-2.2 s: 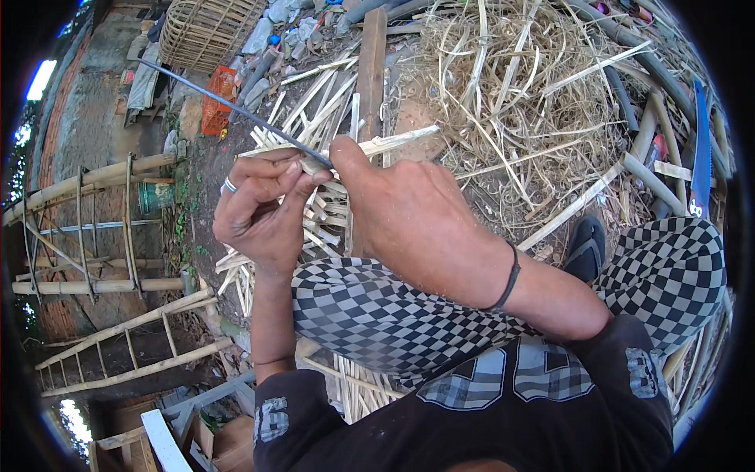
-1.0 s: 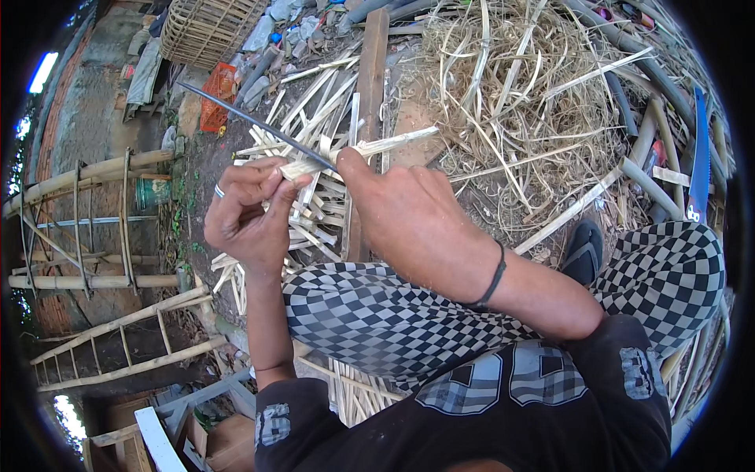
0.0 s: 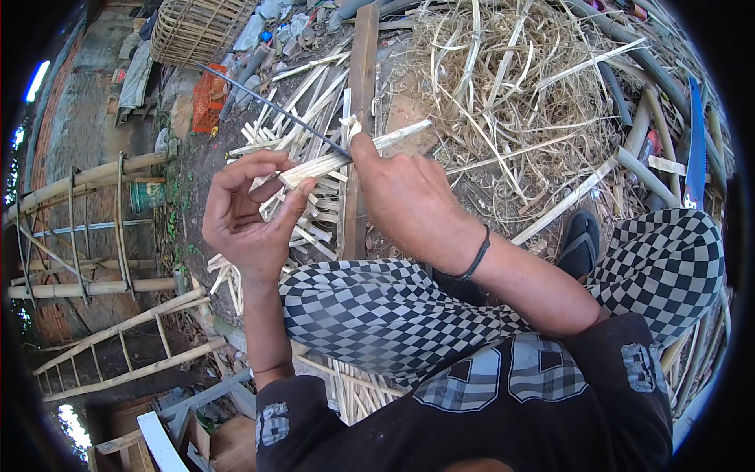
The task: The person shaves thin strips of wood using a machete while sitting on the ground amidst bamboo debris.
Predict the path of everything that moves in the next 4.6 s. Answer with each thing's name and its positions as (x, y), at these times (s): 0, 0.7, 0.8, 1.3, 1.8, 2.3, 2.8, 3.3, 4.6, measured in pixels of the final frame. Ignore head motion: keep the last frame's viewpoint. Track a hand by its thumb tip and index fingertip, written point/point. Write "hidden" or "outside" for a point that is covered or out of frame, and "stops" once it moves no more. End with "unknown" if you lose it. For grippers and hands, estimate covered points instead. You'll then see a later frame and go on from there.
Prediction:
dark steel machete: (319, 136) (336, 143) (327, 147) (328, 130) (290, 151) (348, 137) (337, 137) (371, 129) (381, 126)
left hand: (305, 179)/(274, 171) (321, 186)/(311, 176) (322, 189)/(313, 182) (320, 182)/(308, 174) (303, 177)/(295, 171) (312, 185)/(303, 178) (296, 189)/(289, 183) (291, 187)/(283, 180) (280, 189)/(267, 180)
right hand: (381, 180)/(378, 159) (383, 188)/(383, 164) (383, 202)/(381, 172) (384, 185)/(376, 162) (380, 183)/(371, 162) (396, 173)/(384, 155) (404, 170)/(394, 152) (407, 158)/(401, 145) (421, 153)/(414, 143)

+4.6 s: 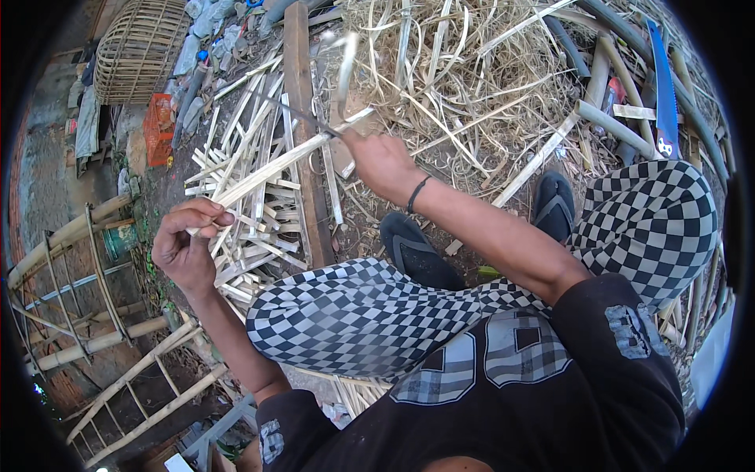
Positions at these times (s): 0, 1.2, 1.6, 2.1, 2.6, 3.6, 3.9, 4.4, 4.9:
dark steel machete: (321, 125) (383, 131) (397, 142) (306, 89) (256, 1) (254, 2) outside (240, 21) (199, 45)
pale flat bamboo strip: (287, 159) (287, 154) (264, 141) (257, 114) (280, 114) (293, 83) (289, 85) (260, 103) (260, 111)
left hand: (217, 224)/(206, 215) (206, 202)/(201, 198) (197, 167)/(181, 154) (226, 88)/(216, 73) (274, 85)/(264, 77) (272, 52)/(265, 32) (270, 52)/(259, 32) (201, 64)/(175, 42) (186, 69)/(176, 64)
right hand: (367, 145)/(358, 135) (411, 153)/(408, 143) (396, 159)/(401, 161) (306, 122)/(319, 120) (274, 43)/(265, 46) (246, 47)/(261, 44) (249, 26)/(255, 39) (262, 42)/(264, 49) (225, 67)/(226, 55)

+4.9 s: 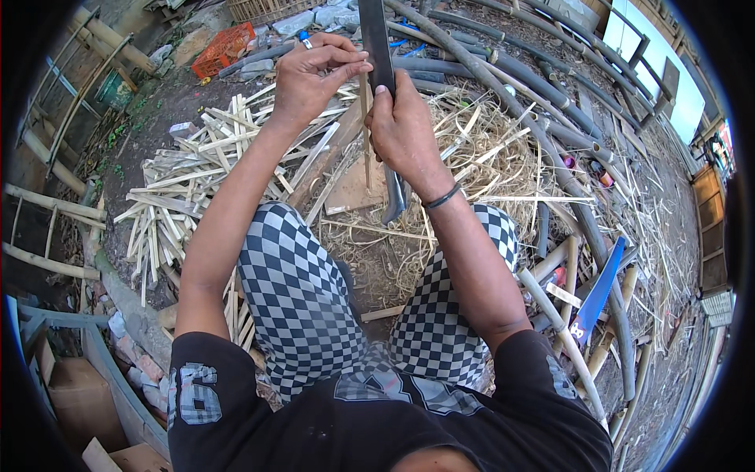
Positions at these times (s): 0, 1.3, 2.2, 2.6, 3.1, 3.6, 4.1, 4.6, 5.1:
dark steel machete: (380, 61) (347, 65) (355, 74) (356, 63) (357, 69) (341, 97) (358, 117) (366, 160) (359, 127)
pale flat bamboo strip: (366, 127) (345, 122) (352, 124) (348, 124) (348, 124) (337, 128) (340, 123) (330, 135) (324, 138)
left hand: (360, 63)/(361, 54) (333, 54)/(331, 49) (334, 57)/(335, 49) (339, 58)/(337, 57) (339, 56)/(335, 57) (320, 56)/(310, 62) (334, 55)/(323, 59) (312, 61)/(301, 66) (325, 60)/(327, 63)
right hand: (380, 89)/(380, 82) (350, 93)/(362, 85) (359, 93)/(368, 91) (356, 86)/(363, 82) (355, 94)/(365, 92) (346, 108)/(354, 107) (359, 130)/(365, 127) (366, 162)/(371, 159) (354, 135)/(356, 133)

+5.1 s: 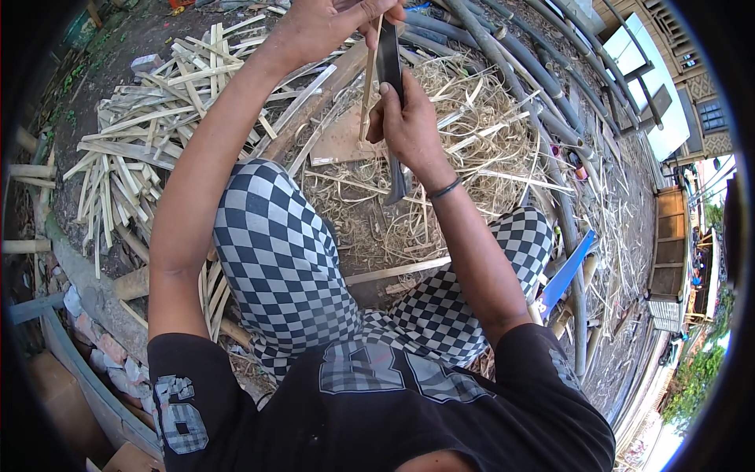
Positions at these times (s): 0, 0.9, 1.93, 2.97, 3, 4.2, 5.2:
dark steel machete: (390, 77) (381, 113) (356, 81) (365, 99) (370, 91) (333, 76) (400, 95)
pale flat bamboo strip: (368, 83) (361, 68) (393, 63) (392, 79) (393, 79) (380, 80) (387, 64)
left hand: outside outside/(350, 6) outside/(345, 9) outside/(350, 22) outside/(352, 22) outside/(339, 14) outside/(356, 21)
right hand: (385, 85)/(384, 83) (381, 133)/(384, 130) (359, 119)/(369, 110) (357, 140)/(365, 120) (362, 140)/(369, 122) (353, 139)/(359, 121) (389, 117)/(389, 118)

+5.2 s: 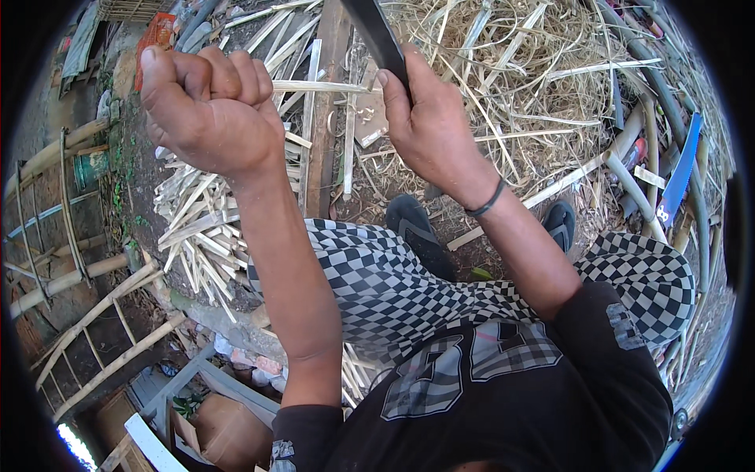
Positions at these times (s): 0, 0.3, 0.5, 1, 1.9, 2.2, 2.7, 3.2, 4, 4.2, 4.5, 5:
dark steel machete: (385, 50) (380, 53) (388, 84) (391, 46) (349, 58) (349, 92) (310, 89) (388, 83) (395, 77) (334, 78) (355, 82) (404, 88)
pale flat bamboo strip: (289, 86) (295, 88) (303, 80) (295, 89) (291, 86) (293, 87) (299, 92) (308, 83) (315, 75) (301, 83) (301, 83) (309, 73)
left hand: (152, 41)/(200, 92) (153, 54)/(197, 102) (159, 51)/(201, 97) (161, 56)/(200, 104) (167, 38)/(203, 93) (171, 55)/(212, 110) (149, 79)/(191, 120) (151, 65)/(194, 106) (150, 62)/(186, 100) (144, 70)/(179, 106) (142, 73)/(176, 106) (151, 55)/(181, 89)
right hand: (388, 87)/(392, 83) (393, 84)/(397, 80) (397, 98)/(401, 95) (405, 71)/(407, 72) (378, 95)/(380, 86) (382, 128)/(381, 113) (370, 124)/(369, 111) (406, 116)/(400, 99) (403, 102)/(405, 93) (380, 110)/(379, 100) (397, 114)/(393, 102) (423, 112)/(418, 99)

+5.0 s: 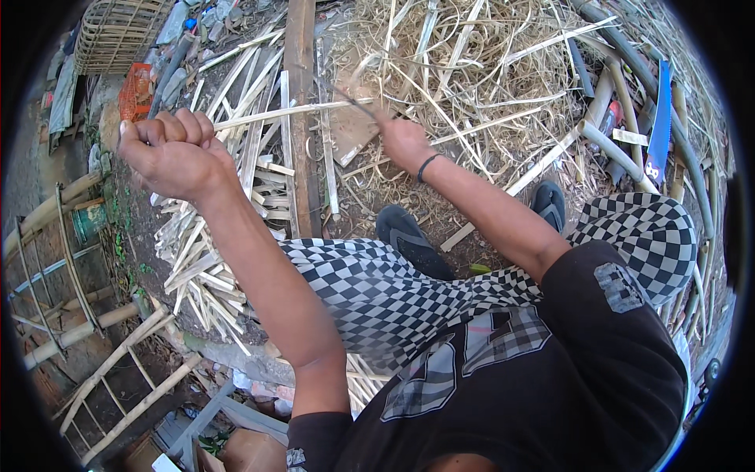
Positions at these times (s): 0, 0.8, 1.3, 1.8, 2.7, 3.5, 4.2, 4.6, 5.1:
dark steel machete: (362, 109) (379, 118) (362, 132) (406, 133) (411, 155) stops
pale flat bamboo strip: (263, 116) (265, 115) (255, 135) (242, 155) (194, 128) (169, 89) (150, 94) (137, 97) (132, 102)
left hand: (128, 122)/(158, 148) (128, 105)/(158, 138) (120, 125)/(152, 154) (73, 199)/(96, 203) (96, 200)/(103, 190) (94, 177)/(99, 163) (115, 88)/(122, 71) (107, 92)/(118, 62) (123, 108)/(147, 74)
right hand: (385, 127)/(379, 116) (400, 141)/(398, 133) (391, 156)/(386, 147) (408, 153)/(412, 139) (406, 75)/(419, 58) (356, 62)/(397, 62) (289, 36)/(329, 91) (299, 41)/(342, 70) (317, 26)/(343, 55)

